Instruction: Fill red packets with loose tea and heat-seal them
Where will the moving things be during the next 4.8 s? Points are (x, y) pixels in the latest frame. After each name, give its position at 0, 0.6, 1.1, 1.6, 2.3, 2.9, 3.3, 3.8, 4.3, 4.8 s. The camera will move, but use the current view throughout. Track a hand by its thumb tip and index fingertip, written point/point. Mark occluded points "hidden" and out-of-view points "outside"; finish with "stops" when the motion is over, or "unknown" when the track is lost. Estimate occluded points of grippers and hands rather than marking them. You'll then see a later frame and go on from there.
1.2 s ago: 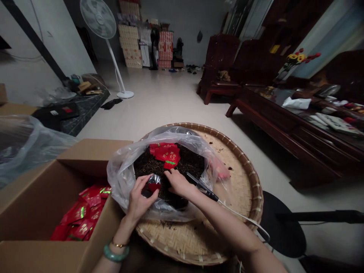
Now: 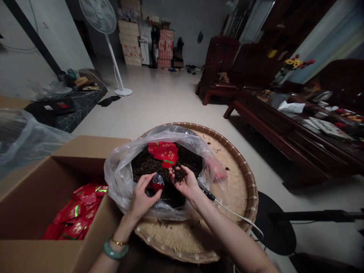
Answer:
red foil tea packet: (157, 184) (162, 184) (163, 186) (162, 187) (162, 189) (162, 188) (167, 188) (174, 186) (161, 184) (155, 187)
handful of dark tea leaves: (180, 174) (182, 172) (171, 177) (167, 178) hidden hidden hidden hidden hidden hidden
left hand: (159, 187)/(157, 174) (164, 188)/(163, 173) (165, 189)/(165, 174) (164, 191)/(165, 176) (164, 192)/(165, 175) (164, 192)/(164, 175) (164, 190)/(164, 174) (170, 194)/(173, 177) (163, 191)/(164, 176) (158, 191)/(157, 176)
right hand: (181, 166)/(179, 169) (184, 163)/(181, 162) (179, 163)/(169, 165) (165, 183)/(161, 168) (170, 189)/(165, 185) (169, 188)/(161, 179) (173, 189)/(169, 176) (183, 186)/(181, 175) (183, 178)/(178, 175) (168, 190)/(167, 183)

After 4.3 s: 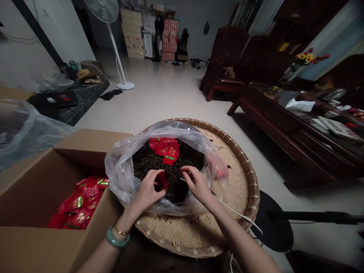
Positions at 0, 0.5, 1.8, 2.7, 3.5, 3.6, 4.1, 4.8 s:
red foil tea packet: (161, 180) (155, 182) (156, 184) (158, 182) (163, 186) (164, 188) (163, 184) (163, 184)
left hand: (163, 187)/(165, 172) (158, 187)/(158, 172) (159, 186)/(160, 170) (159, 181)/(160, 182) (162, 180)/(163, 182) (162, 181)/(163, 183) (169, 191)/(172, 177) (170, 186)/(169, 181)
right hand: (184, 175)/(179, 172) (168, 185)/(167, 179) (164, 178)/(159, 177) (166, 180)/(160, 177) (165, 189)/(160, 169) (168, 187)/(162, 173) (169, 187)/(165, 189) (175, 179)/(172, 177)

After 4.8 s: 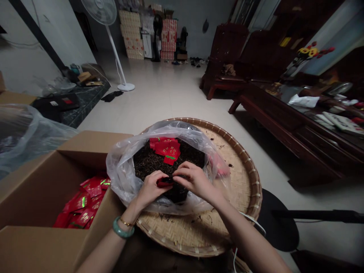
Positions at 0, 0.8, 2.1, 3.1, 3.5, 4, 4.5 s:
red foil tea packet: (164, 183) (162, 183) (164, 182) (172, 184) (174, 186) (173, 181) (170, 189)
left hand: (171, 185)/(170, 180) (170, 186)/(167, 183) (163, 175)/(164, 175) (179, 186)/(177, 181) (179, 191)/(177, 185) (179, 189)/(177, 182) (174, 189)/(177, 187)
right hand: (175, 178)/(172, 176) (178, 174)/(176, 168) (171, 181)/(169, 176) (176, 175)/(178, 175) (170, 172)/(180, 180) (174, 176)/(175, 169) (178, 201)/(174, 200)

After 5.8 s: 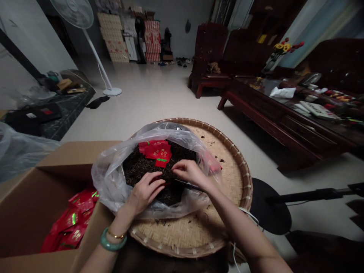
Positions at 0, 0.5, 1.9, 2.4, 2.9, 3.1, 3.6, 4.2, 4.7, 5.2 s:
red foil tea packet: (159, 184) (157, 185) hidden hidden hidden (157, 182) (163, 183) (163, 183) (166, 187) (162, 183)
left hand: (161, 186)/(165, 182) (157, 177)/(159, 178) (155, 179)/(161, 173) (154, 179)/(161, 173) (153, 178)/(159, 171) (158, 186)/(157, 166) (168, 194)/(166, 189) (171, 192)/(167, 189) (170, 196)/(169, 185) (171, 183)/(169, 178)
right hand: (175, 171)/(172, 171) (182, 162)/(180, 162) (162, 178)/(160, 174) (161, 181)/(159, 181) (160, 187)/(161, 185) (163, 181)/(162, 183) (168, 184)/(170, 186) (167, 180)/(170, 175) (162, 172)/(174, 179) (182, 181)/(181, 171)

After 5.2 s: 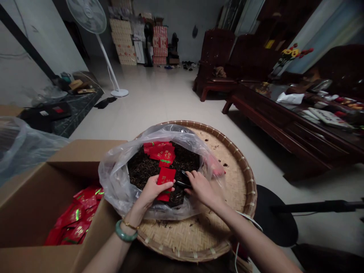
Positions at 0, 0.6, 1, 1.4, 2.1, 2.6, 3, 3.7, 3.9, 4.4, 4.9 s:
red foil tea packet: (166, 184) (164, 184) (169, 189) (169, 189) (170, 191) (170, 190) (170, 189) (171, 193) (171, 193) outside hidden
black corded heat sealer: (187, 182) (187, 178) (181, 177) (179, 176) (180, 176) (180, 176) (187, 171) (189, 181) (190, 184) (192, 194) (192, 194)
left hand: (175, 184)/(172, 179) (173, 182)/(171, 178) (178, 189)/(176, 185) (178, 189)/(174, 188) (179, 191)/(176, 192) (179, 191)/(176, 192) (178, 191)/(176, 189) (179, 195)/(176, 194) (180, 198)/(176, 196) (61, 218)/(81, 165) (155, 172)/(150, 161)
right hand: (185, 183)/(184, 172) (187, 183)/(189, 173) (180, 183)/(176, 173) (179, 179)/(174, 174) (179, 180)/(174, 174) (179, 180)/(175, 175) (185, 175)/(182, 168) (173, 174)/(174, 176) (169, 176)/(175, 183) (170, 160)/(170, 153) (172, 156)/(170, 155)

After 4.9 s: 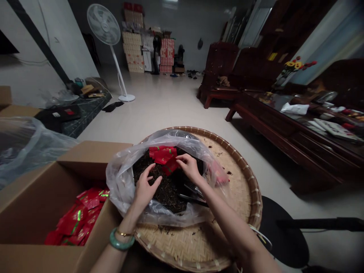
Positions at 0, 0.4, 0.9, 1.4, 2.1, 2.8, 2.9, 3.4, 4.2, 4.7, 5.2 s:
red foil tea packet: (171, 165) (174, 179) (174, 183) (172, 183) (173, 188) (170, 183) stops
left hand: (161, 176)/(156, 164) (173, 180)/(174, 180) (172, 184)/(173, 181) (168, 180)/(170, 176) (162, 180)/(162, 184) (168, 187)/(171, 175) (168, 187)/(169, 175) (168, 189)/(166, 177) stops
right hand: (177, 161)/(175, 160) (183, 170)/(179, 160) (182, 172)/(180, 173) (173, 188)/(168, 183) (183, 180)/(171, 187) (190, 170)/(183, 173) (192, 174)/(186, 169) (191, 178)/(181, 170) (194, 177)/(188, 173) (196, 170)/(194, 166) (189, 178)/(184, 169)

